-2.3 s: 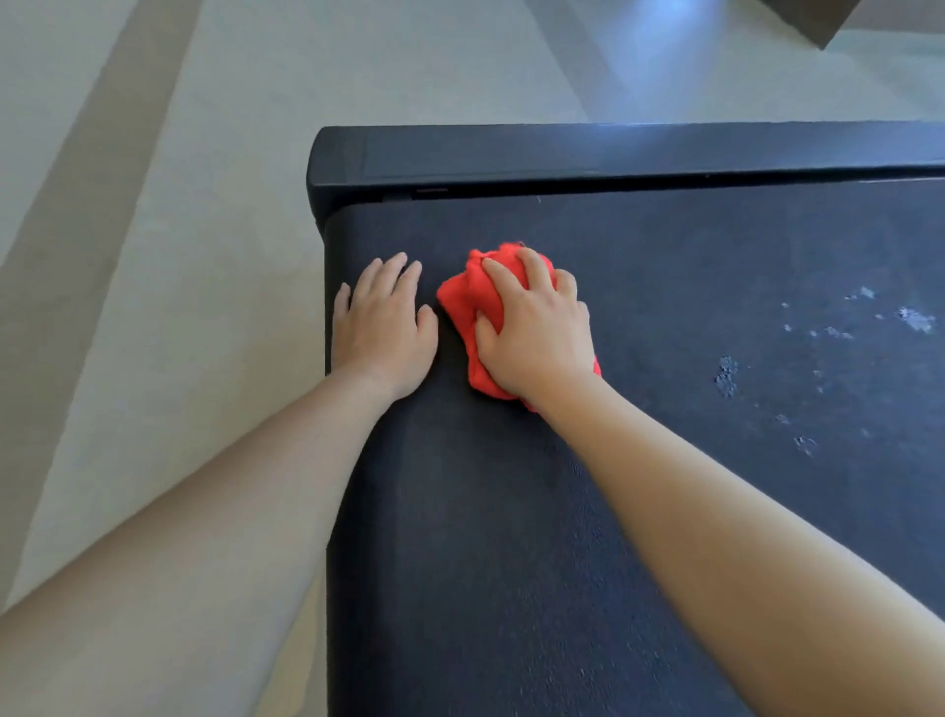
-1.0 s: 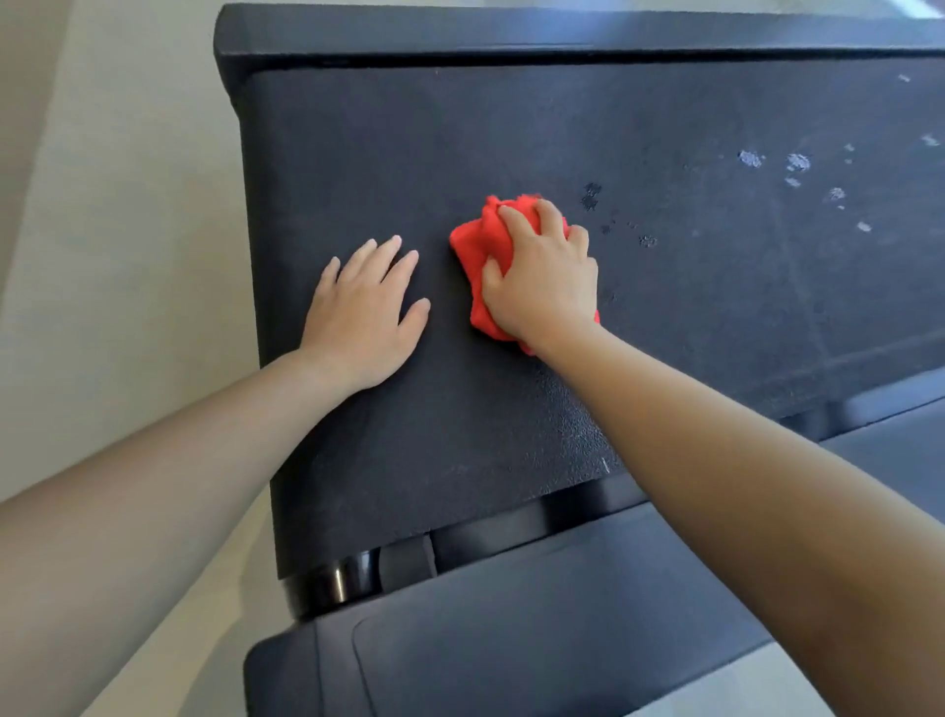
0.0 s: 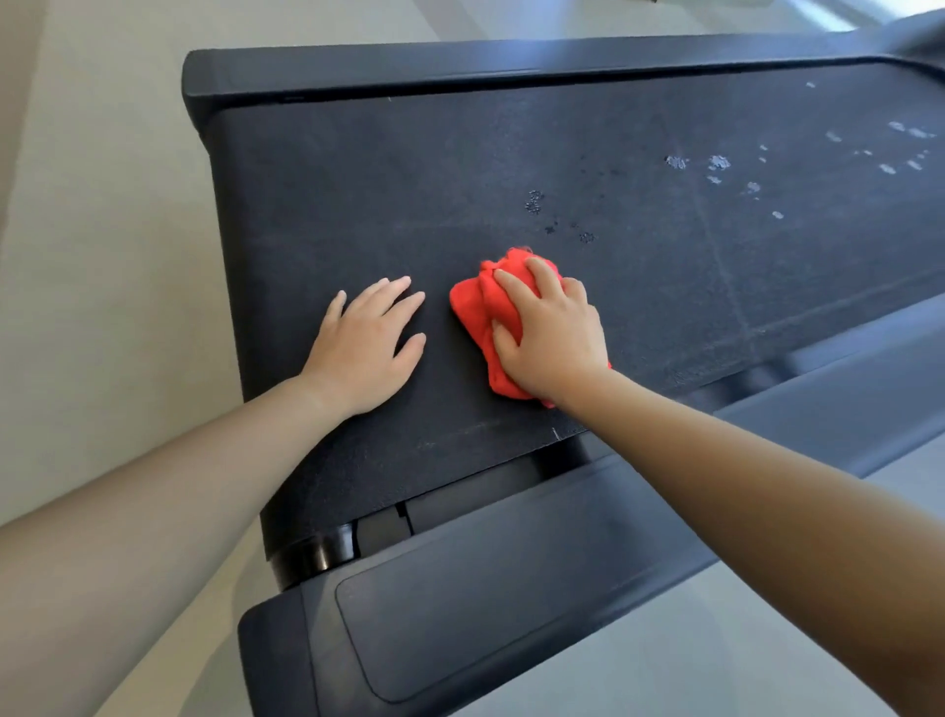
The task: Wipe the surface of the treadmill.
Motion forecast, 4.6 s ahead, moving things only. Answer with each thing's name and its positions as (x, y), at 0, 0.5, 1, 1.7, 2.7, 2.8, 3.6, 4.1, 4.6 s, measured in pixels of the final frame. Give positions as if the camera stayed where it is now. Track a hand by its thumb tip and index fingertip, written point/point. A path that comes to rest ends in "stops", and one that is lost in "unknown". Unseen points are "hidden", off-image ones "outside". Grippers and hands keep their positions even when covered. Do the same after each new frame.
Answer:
red cleaning cloth: (521, 321) (549, 306) (537, 280) (517, 246) (421, 133) (443, 158) (509, 214) (566, 251) (622, 312)
left hand: (419, 332)/(417, 287) (468, 275)/(447, 230) (465, 275)/(442, 235) (438, 230)/(422, 197) (393, 186)/(363, 159) (393, 185)/(363, 158) (391, 187)/(365, 161) (490, 260)/(468, 231) (548, 360)/(523, 321)
right hand: (496, 322)/(494, 269) (525, 302)/(519, 252) (515, 294)/(505, 245) (496, 253)/(483, 208) (405, 133)/(394, 98) (424, 161)/(413, 123) (490, 224)/(476, 184) (550, 249)/(537, 206) (600, 313)/(582, 266)

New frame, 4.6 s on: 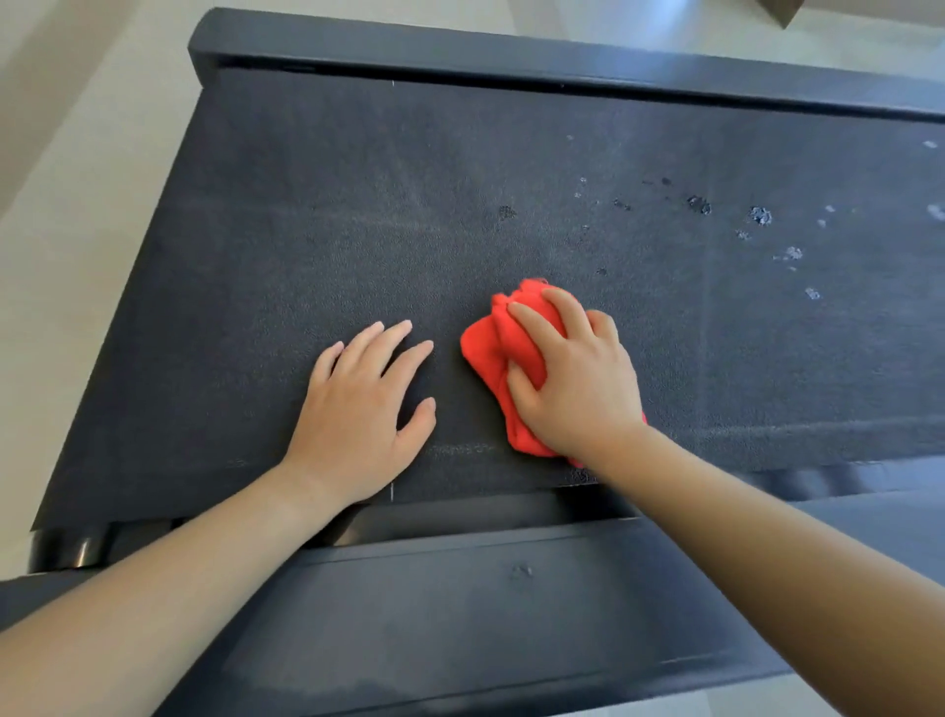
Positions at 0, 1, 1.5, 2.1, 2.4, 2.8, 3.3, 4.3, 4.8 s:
red cleaning cloth: (540, 368) (530, 256) (528, 171) (504, 118) (521, 181) (569, 237) (578, 211) (702, 316) (668, 318)
left hand: (426, 402)/(424, 350) (452, 233)/(451, 195) (451, 164)/(458, 137) (451, 161)/(458, 135) (450, 165)/(457, 137) (451, 163)/(456, 140) (505, 217)/(498, 191) (606, 333)/(576, 281) (581, 346)/(560, 305)
right hand: (511, 363)/(509, 303) (507, 240)/(515, 193) (509, 157)/(519, 117) (488, 109)/(490, 76) (502, 183)/(510, 143) (550, 236)/(563, 190) (558, 207)/(555, 163) (678, 336)/(664, 280) (644, 337)/(629, 282)

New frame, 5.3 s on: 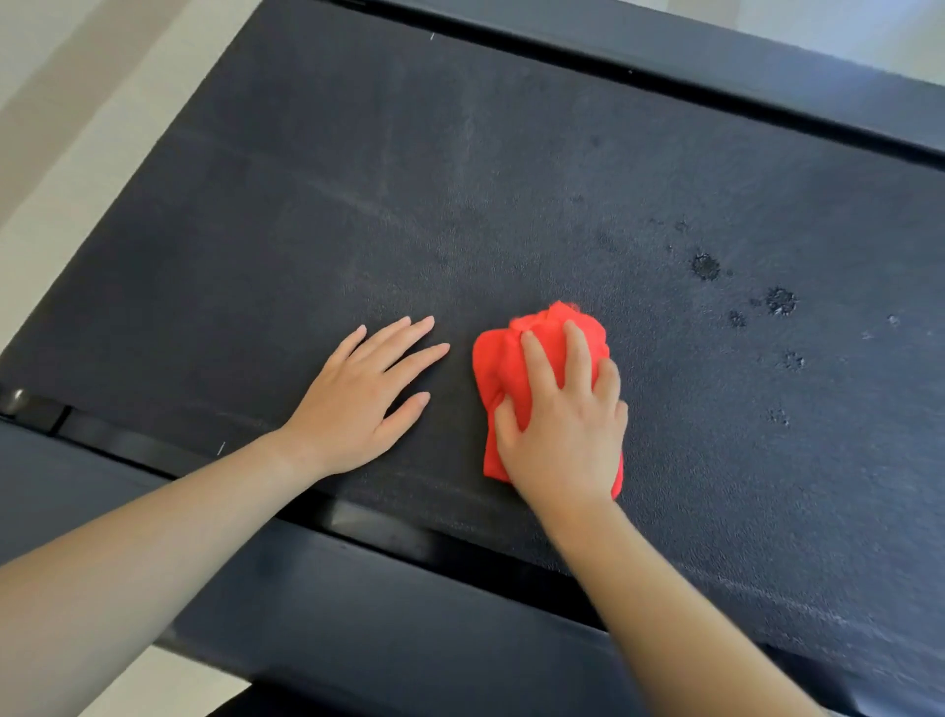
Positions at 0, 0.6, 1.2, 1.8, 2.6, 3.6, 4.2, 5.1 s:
red cleaning cloth: (546, 395) (682, 417) (708, 367) (705, 306) (641, 202) (613, 211) (611, 141) (653, 260)
left hand: (424, 391)/(442, 345) (502, 378)/(519, 345) (600, 368)/(617, 337) (600, 371)/(619, 338) (544, 222)/(547, 176) (532, 178)/(527, 136) (536, 180)/(532, 140) (534, 179)/(532, 143)
right hand: (504, 408)/(526, 344) (650, 407)/(685, 356) (674, 359)/(703, 302) (679, 297)/(704, 244) (616, 194)/(629, 147) (588, 197)/(610, 157) (587, 136)/(605, 91) (630, 253)/(647, 201)

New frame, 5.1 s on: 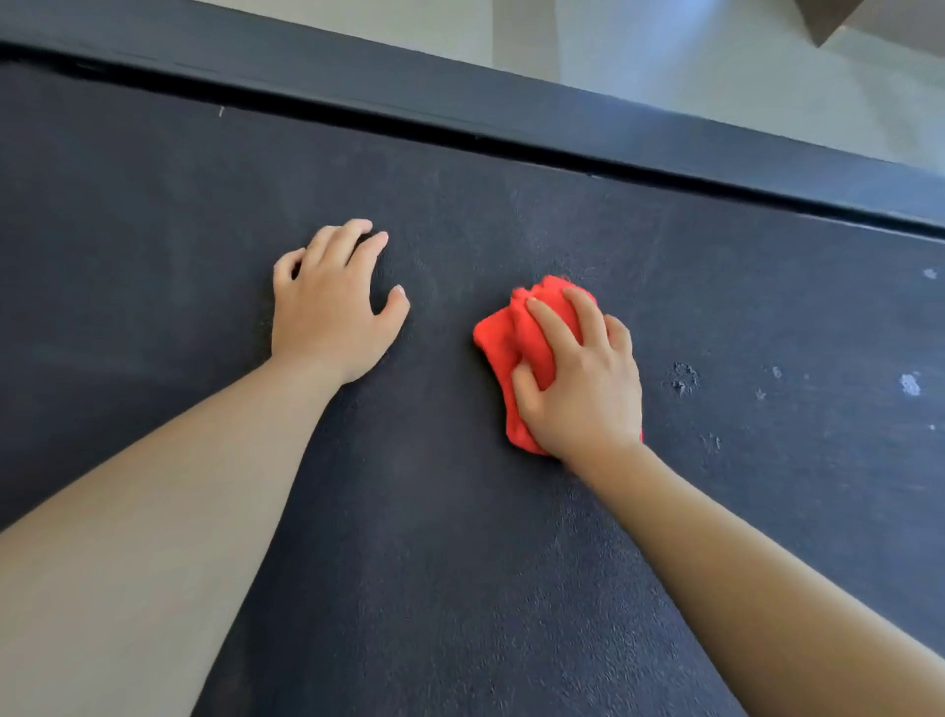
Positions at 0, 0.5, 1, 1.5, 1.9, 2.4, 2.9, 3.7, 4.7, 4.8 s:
red cleaning cloth: (551, 365) (590, 425) (666, 472) (682, 549) (768, 678) (745, 634) (749, 624) (723, 436) (628, 334) (612, 303)
left hand: (393, 286)/(381, 239) (452, 405)/(438, 354) (543, 567)/(515, 486) (546, 574)/(519, 487) outside/(592, 609) outside/(597, 612) (613, 693)/(601, 589) (624, 479)/(626, 415) (536, 298)/(536, 250) (526, 273)/(524, 226)
right hand: (524, 361)/(529, 297) (567, 433)/(552, 369) (642, 479)/(634, 406) (650, 561)/(636, 483) (748, 701)/(714, 609) (724, 666)/(689, 573) (733, 652)/(697, 559) (698, 430)/(704, 368) (606, 324)/(602, 269) (591, 292)/(588, 237)

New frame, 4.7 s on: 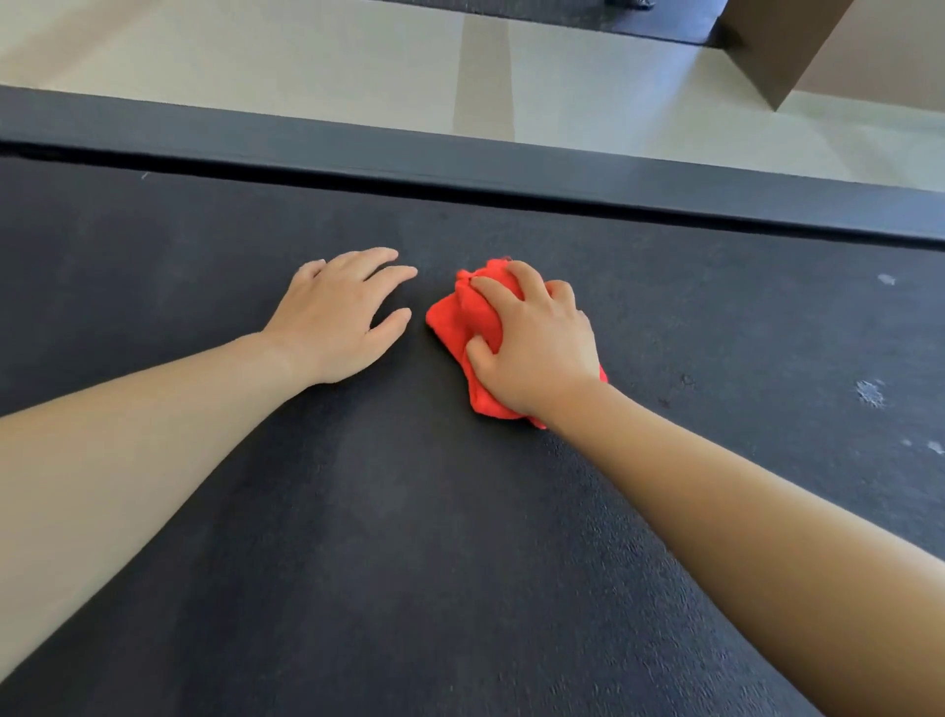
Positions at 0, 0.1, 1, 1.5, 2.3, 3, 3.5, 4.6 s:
red cleaning cloth: (508, 343) (495, 316) (559, 390) (652, 426) (559, 261) (674, 383) (771, 555) (880, 712)
left hand: (402, 309)/(408, 266) (400, 289)/(404, 248) (434, 321)/(434, 279) (558, 424)/(546, 360) (523, 325)/(501, 268) (520, 324)/(498, 281) (606, 510)/(585, 443) (732, 665)/(700, 566)
right hand: (478, 332)/(473, 278) (466, 303)/(463, 252) (530, 391)/(522, 326) (626, 416)/(627, 348) (541, 254)/(532, 209) (657, 368)/(650, 310) (744, 564)/(719, 480) outside/(814, 609)

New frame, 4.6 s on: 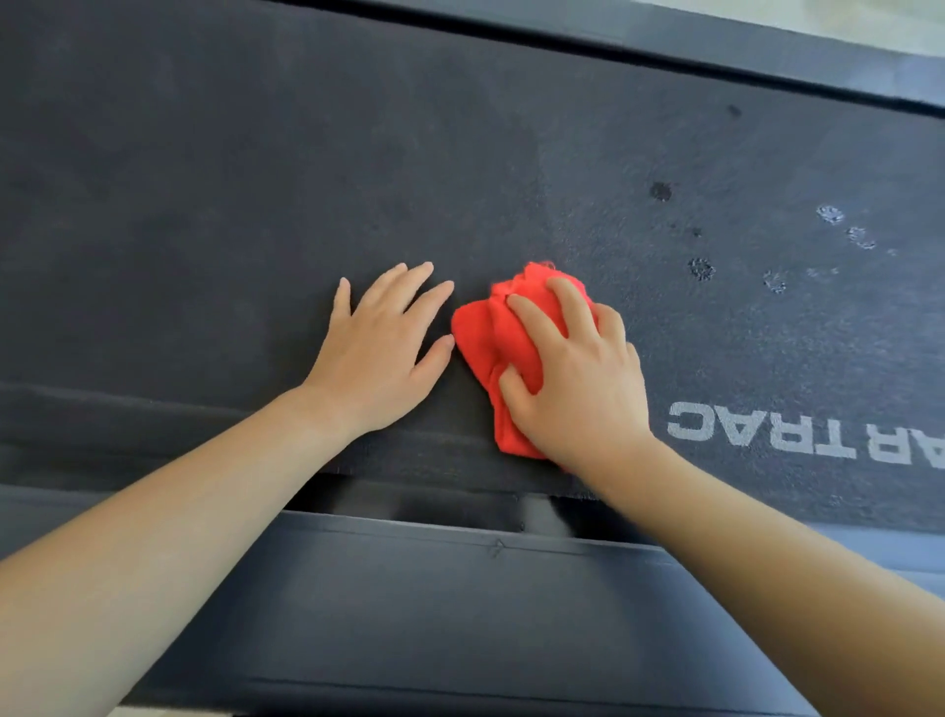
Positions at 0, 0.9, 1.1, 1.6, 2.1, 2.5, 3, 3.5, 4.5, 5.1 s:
red cleaning cloth: (537, 361) (579, 179) (565, 139) (529, 85) (654, 188) (670, 236) (686, 275) (643, 152) (740, 225) (708, 128)
left hand: (445, 333)/(444, 277) (495, 139)/(488, 107) (482, 117)/(453, 78) (485, 118)/(459, 78) (536, 170)/(517, 131) (581, 229)/(574, 188) (588, 236)/(579, 189) (575, 145)/(558, 107) (581, 147)/(555, 112) (653, 130)/(638, 99)
right hand: (509, 365)/(512, 298) (558, 165)/(567, 116) (544, 127)/(543, 78) (510, 73)/(512, 34) (635, 177)/(640, 129) (649, 226)/(651, 173) (665, 267)/(665, 210) (626, 139)/(627, 91) (724, 216)/(728, 171) (697, 110)/(703, 69)

